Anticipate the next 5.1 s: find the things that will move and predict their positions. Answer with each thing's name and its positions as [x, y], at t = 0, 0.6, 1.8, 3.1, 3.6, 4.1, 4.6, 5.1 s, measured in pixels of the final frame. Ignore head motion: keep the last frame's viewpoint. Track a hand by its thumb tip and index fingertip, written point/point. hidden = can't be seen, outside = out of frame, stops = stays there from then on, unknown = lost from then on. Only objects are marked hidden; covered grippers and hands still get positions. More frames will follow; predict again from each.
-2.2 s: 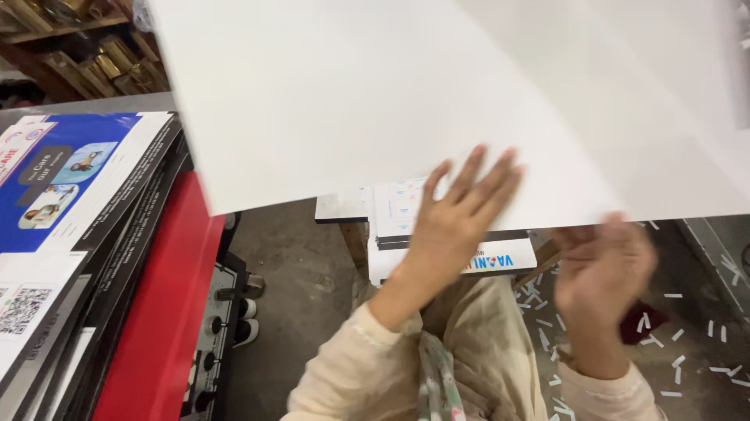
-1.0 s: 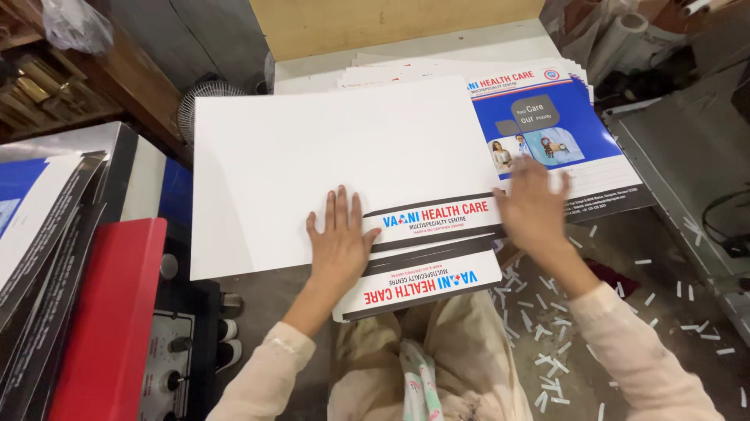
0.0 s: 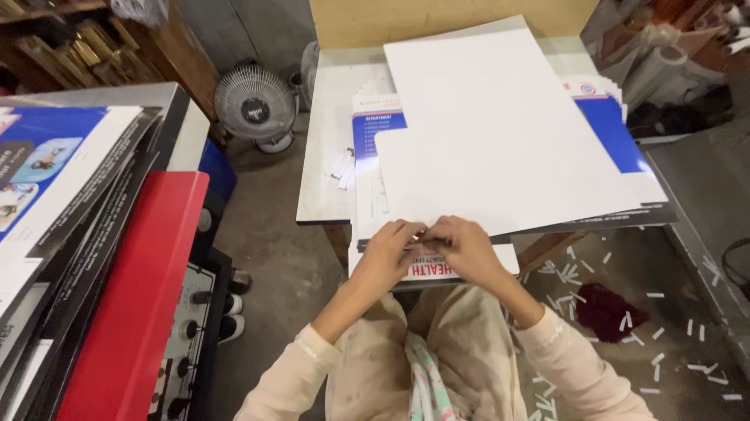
printed blue and white card folder: [492, 134] [493, 137] [485, 138] [487, 148] [396, 151] [377, 145] [379, 142] [425, 145]
small white tape backing strip: hidden hidden [426, 223] [729, 239] hidden hidden hidden hidden
left hand: [420, 246]/[419, 224] [419, 259]/[409, 191] [424, 246]/[428, 234] [425, 239]/[425, 229] [449, 264]/[441, 247] [401, 206]/[370, 178] [394, 198]/[383, 166] [389, 191]/[377, 162]
right hand: [431, 243]/[424, 235] [435, 243]/[434, 233] [425, 236]/[423, 213] [588, 258]/[583, 239] [503, 255]/[501, 247] [507, 223]/[515, 226] [382, 265]/[408, 199] [469, 294]/[481, 253]

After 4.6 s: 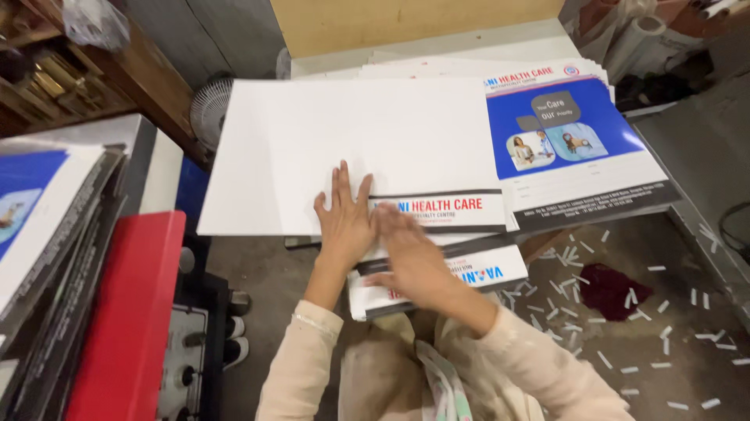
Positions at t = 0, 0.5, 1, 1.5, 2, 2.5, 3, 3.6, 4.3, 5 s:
printed blue and white card folder: [357, 154] [407, 151] [426, 180] [418, 175] outside outside outside stops
printed blue and white card folder: [539, 146] [539, 146] [539, 146] [539, 146] [539, 146] [539, 146] [445, 191] [496, 118] [332, 187] [347, 158]
left hand: [382, 207]/[367, 175] [377, 200]/[361, 172] [422, 321]/[442, 282] [384, 305]/[394, 290] outside outside outside/[257, 369] [509, 261]/[476, 213] [412, 245]/[413, 235] [394, 208]/[372, 175]
right hand: [377, 279]/[396, 208] [469, 300]/[476, 257] [451, 303]/[433, 294] [355, 315]/[362, 305] [130, 295]/[56, 287] [62, 398]/outside [434, 310]/[407, 253] [629, 222]/[595, 187] [439, 265]/[441, 238] [502, 190]/[508, 156]

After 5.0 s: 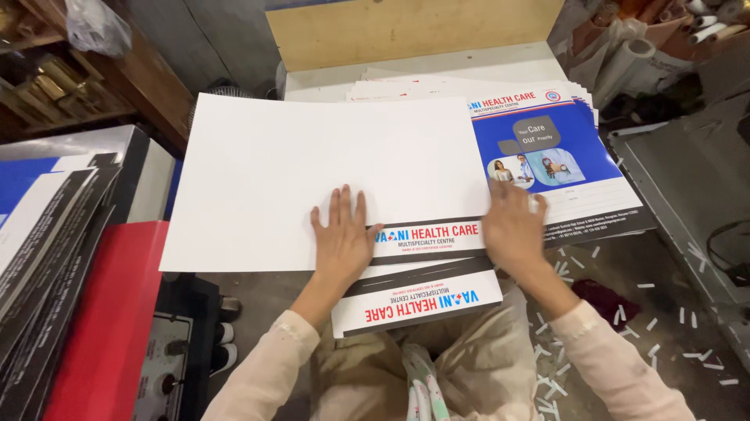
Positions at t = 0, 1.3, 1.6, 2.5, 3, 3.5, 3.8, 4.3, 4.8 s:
printed blue and white card folder: [334, 181] [486, 157] [487, 151] [482, 164] [480, 158] [479, 161] [482, 167] [454, 181] [355, 166]
small white tape backing strip: hidden hidden hidden hidden hidden [412, 254] [503, 254] hidden hidden
left hand: [383, 227]/[362, 194] [406, 254]/[405, 233] [410, 254]/[402, 226] [409, 259]/[413, 246] [409, 267]/[417, 251] [407, 264]/[413, 253] [410, 263]/[413, 252] [445, 294]/[438, 297] [379, 223]/[364, 210]
right hand: [486, 213]/[492, 180] [419, 262]/[419, 256] [421, 252]/[423, 234] [419, 261]/[418, 253] [412, 261]/[413, 257] [414, 260]/[413, 255] [496, 249]/[503, 242] [476, 300]/[478, 292] [502, 236]/[504, 233]

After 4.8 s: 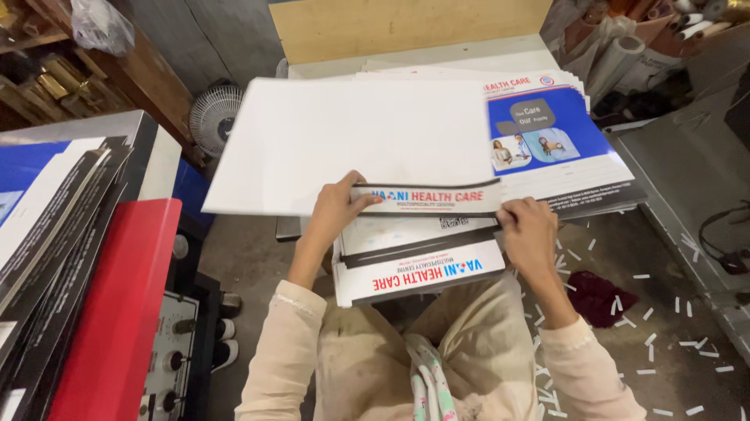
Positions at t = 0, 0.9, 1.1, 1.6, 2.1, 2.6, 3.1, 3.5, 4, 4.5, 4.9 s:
printed blue and white card folder: [357, 146] [366, 150] [354, 153] [387, 167] [401, 106] outside outside stops
printed blue and white card folder: [533, 152] [533, 152] [533, 152] [533, 152] [533, 152] [533, 152] [533, 152] [424, 162] [484, 90] [315, 118] [347, 155]
left hand: [381, 203]/[366, 191] [378, 204]/[367, 177] [389, 214]/[374, 182] [454, 281]/[461, 249] [333, 214]/[341, 205] [67, 399]/[65, 344] [187, 384]/[179, 346] [308, 324]/[295, 291] [460, 267]/[408, 212] [387, 236]/[398, 199] [390, 230]/[384, 221]
right hand: [501, 212]/[503, 210] [456, 248]/[482, 189] [458, 253]/[484, 198] [477, 261]/[484, 262] [362, 297]/[377, 235] [42, 272]/outside [200, 295]/[159, 246] [429, 297]/[395, 237] [519, 168]/[507, 132] [480, 224]/[466, 221] [452, 231]/[449, 207]

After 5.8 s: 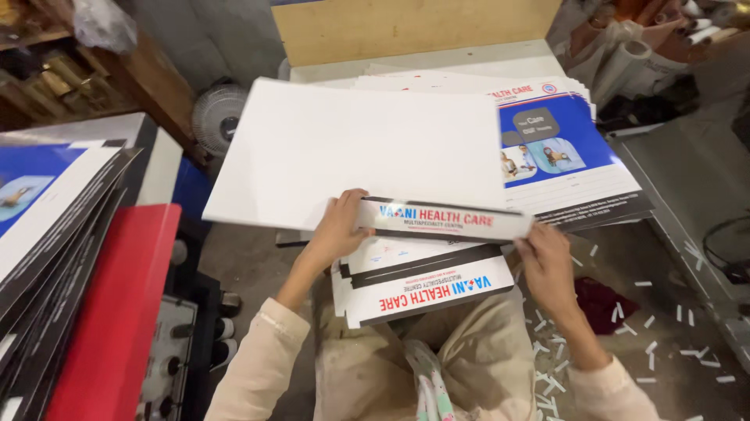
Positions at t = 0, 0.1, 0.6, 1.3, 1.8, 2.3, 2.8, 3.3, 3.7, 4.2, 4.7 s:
printed blue and white card folder: [363, 158] [392, 153] [465, 149] [475, 134] [484, 139] [465, 141] [462, 135] [460, 136] [466, 142] [452, 139] [355, 170]
small white tape backing strip: hidden hidden hidden hidden hidden hidden hidden hidden [419, 227] [591, 238] hidden
left hand: [373, 225]/[363, 194] [368, 209]/[365, 190] [383, 242]/[376, 225] [395, 260]/[401, 200] [395, 261]/[387, 208] [393, 239]/[394, 231] [392, 242]/[397, 229] [391, 242]/[397, 232] [393, 240]/[394, 234] [391, 237]/[388, 230] [415, 271]/[407, 251]
right hand: [518, 243]/[518, 222] [524, 265]/[512, 247] [419, 255]/[407, 250] [415, 247]/[411, 234] [407, 244]/[408, 237] [401, 238]/[399, 231] [393, 234]/[396, 230] [395, 235]/[397, 232] [424, 226]/[425, 218] [437, 260]/[438, 249] [497, 253]/[498, 248]

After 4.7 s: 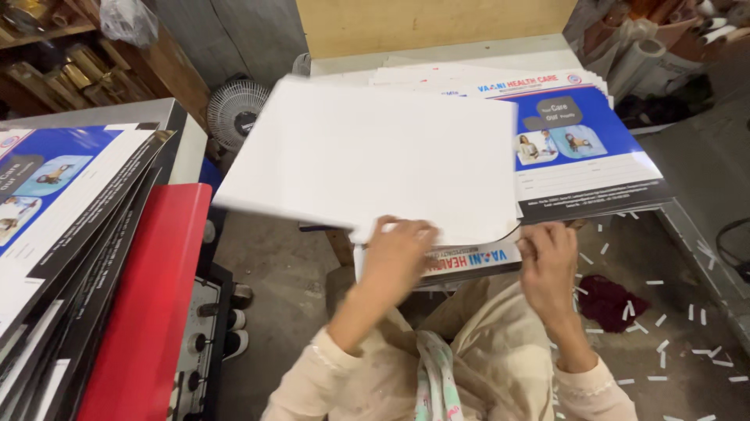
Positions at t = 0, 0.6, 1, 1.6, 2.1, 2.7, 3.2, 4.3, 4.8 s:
printed blue and white card folder: [381, 158] [361, 165] [357, 159] [376, 146] [411, 171] outside outside outside outside
printed blue and white card folder: [551, 152] [551, 152] [551, 152] [551, 152] [551, 152] [551, 152] [551, 152] [474, 159] [409, 92]
left hand: [439, 256]/[431, 237] [409, 212]/[385, 184] [399, 209]/[387, 181] [426, 226]/[413, 186] [463, 248]/[471, 222] [96, 296]/[99, 250] outside/[67, 397] [331, 296]/[334, 269] [446, 209]/[450, 156]
right hand: [518, 241]/[519, 236] [496, 202]/[539, 161] [459, 231]/[486, 171] [481, 263]/[486, 218] [507, 207]/[497, 222] [228, 244]/[185, 206] [50, 324]/[59, 312] [417, 266]/[405, 232] [491, 235]/[509, 208]

